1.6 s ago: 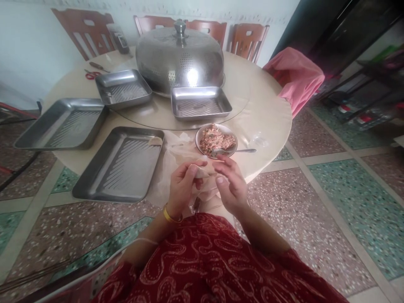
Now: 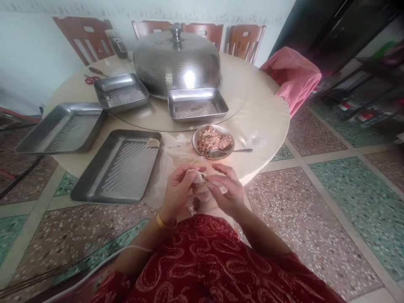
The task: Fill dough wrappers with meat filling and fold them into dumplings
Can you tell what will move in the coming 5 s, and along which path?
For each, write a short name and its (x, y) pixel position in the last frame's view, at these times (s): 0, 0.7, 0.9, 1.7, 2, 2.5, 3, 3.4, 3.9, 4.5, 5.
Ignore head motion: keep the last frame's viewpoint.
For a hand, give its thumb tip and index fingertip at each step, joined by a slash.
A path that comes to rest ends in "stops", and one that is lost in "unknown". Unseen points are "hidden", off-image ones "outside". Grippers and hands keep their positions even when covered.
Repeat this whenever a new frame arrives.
pale dough dumpling: (200, 177) (203, 175) (204, 173) (207, 174) (208, 175) (208, 174) (207, 173) (207, 173) (207, 172) (210, 173) (211, 174)
left hand: (197, 170)/(199, 173) (202, 168)/(202, 170) (201, 168)/(201, 169) (202, 168)/(203, 169) (203, 168)/(205, 169) (205, 170)/(205, 169) (204, 171)/(205, 169) (205, 171)/(205, 170) (207, 171)/(204, 171) (207, 170)/(207, 172) (209, 173)/(207, 172)
right hand: (210, 184)/(206, 179) (210, 181)/(206, 179) (210, 179)/(206, 177) (207, 180)/(208, 175) (209, 177)/(207, 174) (207, 179)/(209, 178) (206, 179)/(205, 177) (207, 179)/(205, 176) (209, 177)/(205, 175) (210, 178)/(210, 177) (216, 178)/(216, 174)

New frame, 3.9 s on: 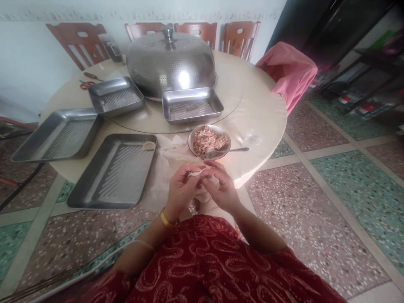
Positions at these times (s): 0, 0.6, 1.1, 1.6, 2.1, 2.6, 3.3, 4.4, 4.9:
pale dough dumpling: (202, 174) (205, 175) (206, 175) (206, 177) (205, 176) (207, 175) (208, 176) (211, 175) (211, 176)
left hand: (201, 172)/(199, 172) (201, 172)/(203, 173) (204, 175)/(202, 173) (204, 176)/(203, 176) (204, 176)/(204, 176) (205, 176)/(205, 175) (210, 175)/(208, 175) (210, 174)/(210, 173) (211, 173)/(210, 173)
right hand: (204, 179)/(200, 177) (206, 179)/(205, 178) (211, 180)/(211, 175) (212, 175)/(210, 174) (214, 173)/(208, 172) (214, 173)/(209, 174) (215, 176)/(207, 176) (211, 180)/(211, 177) (212, 179)/(214, 175)

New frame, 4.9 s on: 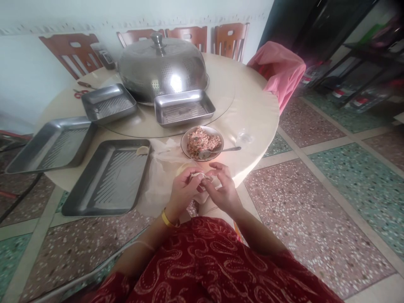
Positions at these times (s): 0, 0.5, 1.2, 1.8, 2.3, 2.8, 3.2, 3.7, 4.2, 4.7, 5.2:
pale dough dumpling: (203, 177) (204, 176) (208, 180) (206, 179) (207, 179) (207, 179) (208, 179) (208, 179) (209, 178) stops
left hand: (203, 174)/(203, 174) (203, 174)/(203, 175) (205, 179)/(204, 176) (205, 179)/(204, 177) (205, 179)/(204, 176) (207, 180)/(206, 177) (206, 181)/(207, 177) (207, 181)/(208, 178) stops
right hand: (204, 180)/(206, 176) (207, 179)/(204, 179) (216, 180)/(214, 177) (215, 180)/(210, 177) (217, 179)/(212, 176) (214, 177)/(211, 178) (217, 174)/(213, 176) (214, 179)/(212, 176) (217, 174)/(213, 177) (214, 177)/(214, 179) (217, 179)/(217, 178)

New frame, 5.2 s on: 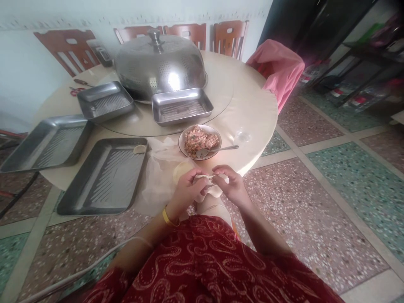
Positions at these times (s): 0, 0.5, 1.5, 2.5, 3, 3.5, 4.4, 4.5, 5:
pale dough dumpling: (208, 178) (209, 180) (209, 178) (210, 178) (214, 178) (213, 179) (215, 182) (215, 183) (218, 185)
left hand: (206, 179)/(207, 178) (211, 182)/(210, 180) (209, 178)/(209, 177) (211, 176)/(211, 177) (214, 181)/(213, 178) (214, 180)/(213, 179) (216, 186)/(215, 182) stops
right hand: (214, 178)/(214, 177) (213, 179)/(213, 179) (215, 184)/(209, 181) (213, 183)/(213, 182) (217, 179)/(219, 177) (217, 180)/(214, 181) (225, 187)/(221, 186) (225, 187)/(222, 186) (221, 186)/(219, 185)

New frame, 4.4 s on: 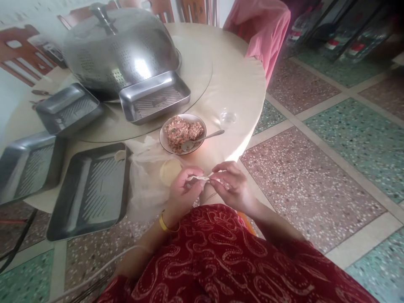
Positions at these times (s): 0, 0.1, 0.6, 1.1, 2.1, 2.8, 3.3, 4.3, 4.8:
pale dough dumpling: (202, 178) (202, 178) (205, 179) (205, 179) (205, 179) (207, 180) (208, 179) (208, 178) (214, 184)
left hand: (203, 181)/(202, 178) (204, 182)/(202, 179) (204, 182)/(202, 181) (206, 183)/(203, 182) (206, 182)/(202, 182) (207, 184)/(206, 184) (207, 183)/(204, 182) (206, 178)/(204, 177) (213, 183)/(214, 182)
right hand: (213, 180)/(208, 180) (213, 181)/(209, 180) (208, 181)/(207, 180) (213, 174)/(207, 178) (213, 177)/(210, 181) (212, 180)/(211, 182) (209, 187)/(208, 180) (205, 182)/(201, 161) (232, 155)/(202, 151)

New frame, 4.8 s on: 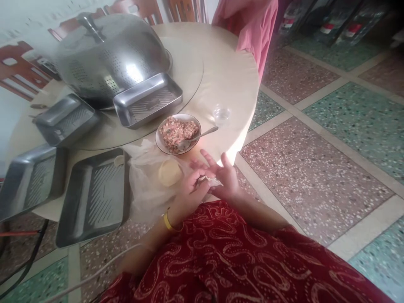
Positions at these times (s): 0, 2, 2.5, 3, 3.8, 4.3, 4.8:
pale dough dumpling: (210, 181) hidden hidden (219, 183) (218, 186) (218, 186) (216, 183)
left hand: (210, 180)/(211, 179) (221, 183)/(219, 184) (222, 186)/(224, 184) (223, 189)/(227, 174) (219, 186)/(221, 179) (218, 187)/(223, 179) (215, 189)/(218, 168)
right hand: (226, 151)/(197, 149) (220, 155)/(202, 166) unknown

